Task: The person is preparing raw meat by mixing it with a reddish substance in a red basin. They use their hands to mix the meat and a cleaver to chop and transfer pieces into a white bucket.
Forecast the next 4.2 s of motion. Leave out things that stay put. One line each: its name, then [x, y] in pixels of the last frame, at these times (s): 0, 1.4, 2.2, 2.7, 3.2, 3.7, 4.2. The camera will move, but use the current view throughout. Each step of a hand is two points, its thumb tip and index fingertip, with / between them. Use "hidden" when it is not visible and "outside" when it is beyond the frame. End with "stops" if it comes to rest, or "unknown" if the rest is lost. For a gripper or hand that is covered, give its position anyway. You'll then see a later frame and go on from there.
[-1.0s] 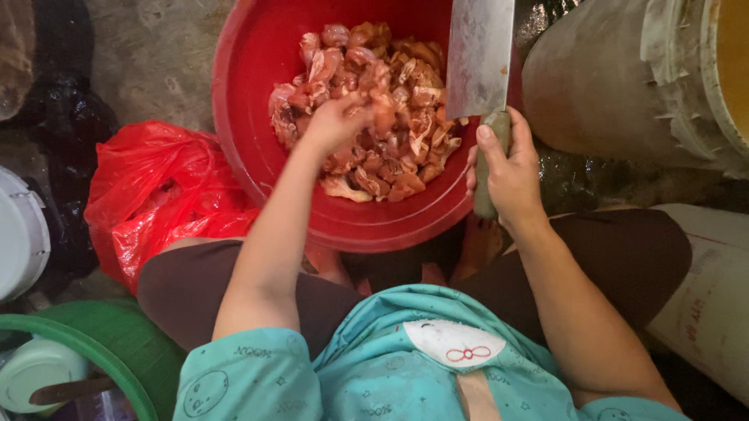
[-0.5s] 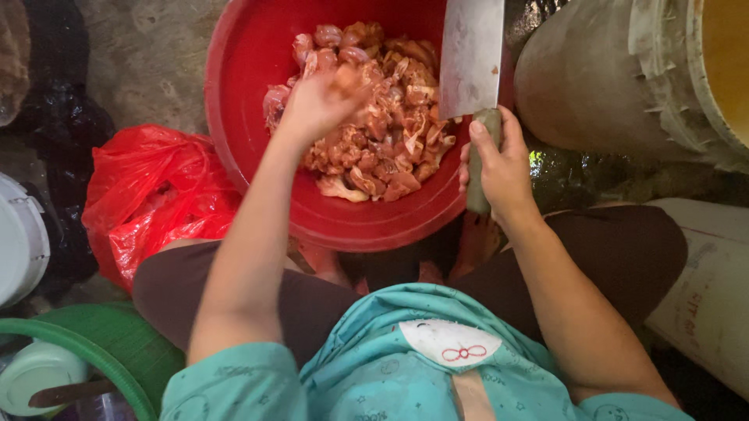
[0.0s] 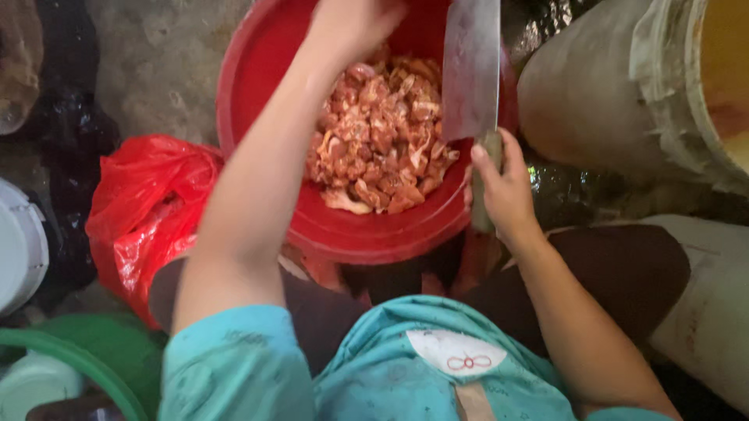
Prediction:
steel cleaver with green handle: [474, 99] [466, 105] [468, 105] [465, 113] [469, 110] [472, 108] [478, 115]

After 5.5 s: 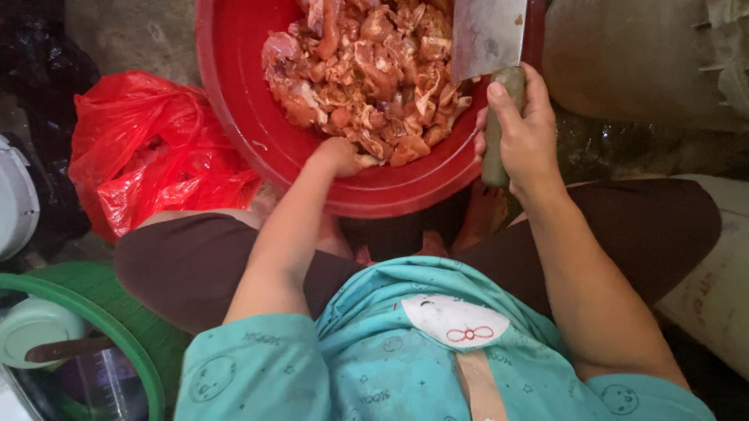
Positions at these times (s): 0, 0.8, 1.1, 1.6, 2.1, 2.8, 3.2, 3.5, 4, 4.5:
steel cleaver with green handle: [490, 49] [461, 47] [440, 50] [386, 60] [412, 42] [476, 7] [456, 32] [423, 48] [449, 30] outside
raw chicken drumstick: hidden [363, 100] [366, 98] [364, 84] [381, 73] [395, 88] [393, 79] [382, 63] [405, 69] [426, 85]
pile of seasoned raw meat pieces: [365, 76] [361, 64] [350, 68] stops
left hand: [363, 160]/[351, 156] [350, 91]/[344, 70] [358, 90]/[336, 71] [330, 42]/[331, 29] [361, 46]/[368, 34] [392, 65]/[403, 63] [371, 62]/[382, 49] [366, 51]/[373, 37] [390, 55]/[395, 35] [415, 67]/[431, 42]
right hand: [493, 86]/[504, 62] [462, 102]/[476, 74] [447, 112]/[461, 79] [419, 147]/[427, 109] [430, 131]/[440, 96] [472, 85]/[492, 48] [463, 120]/[477, 86] [442, 137]/[449, 106] [448, 116]/[466, 81] [488, 58]/[506, 30]

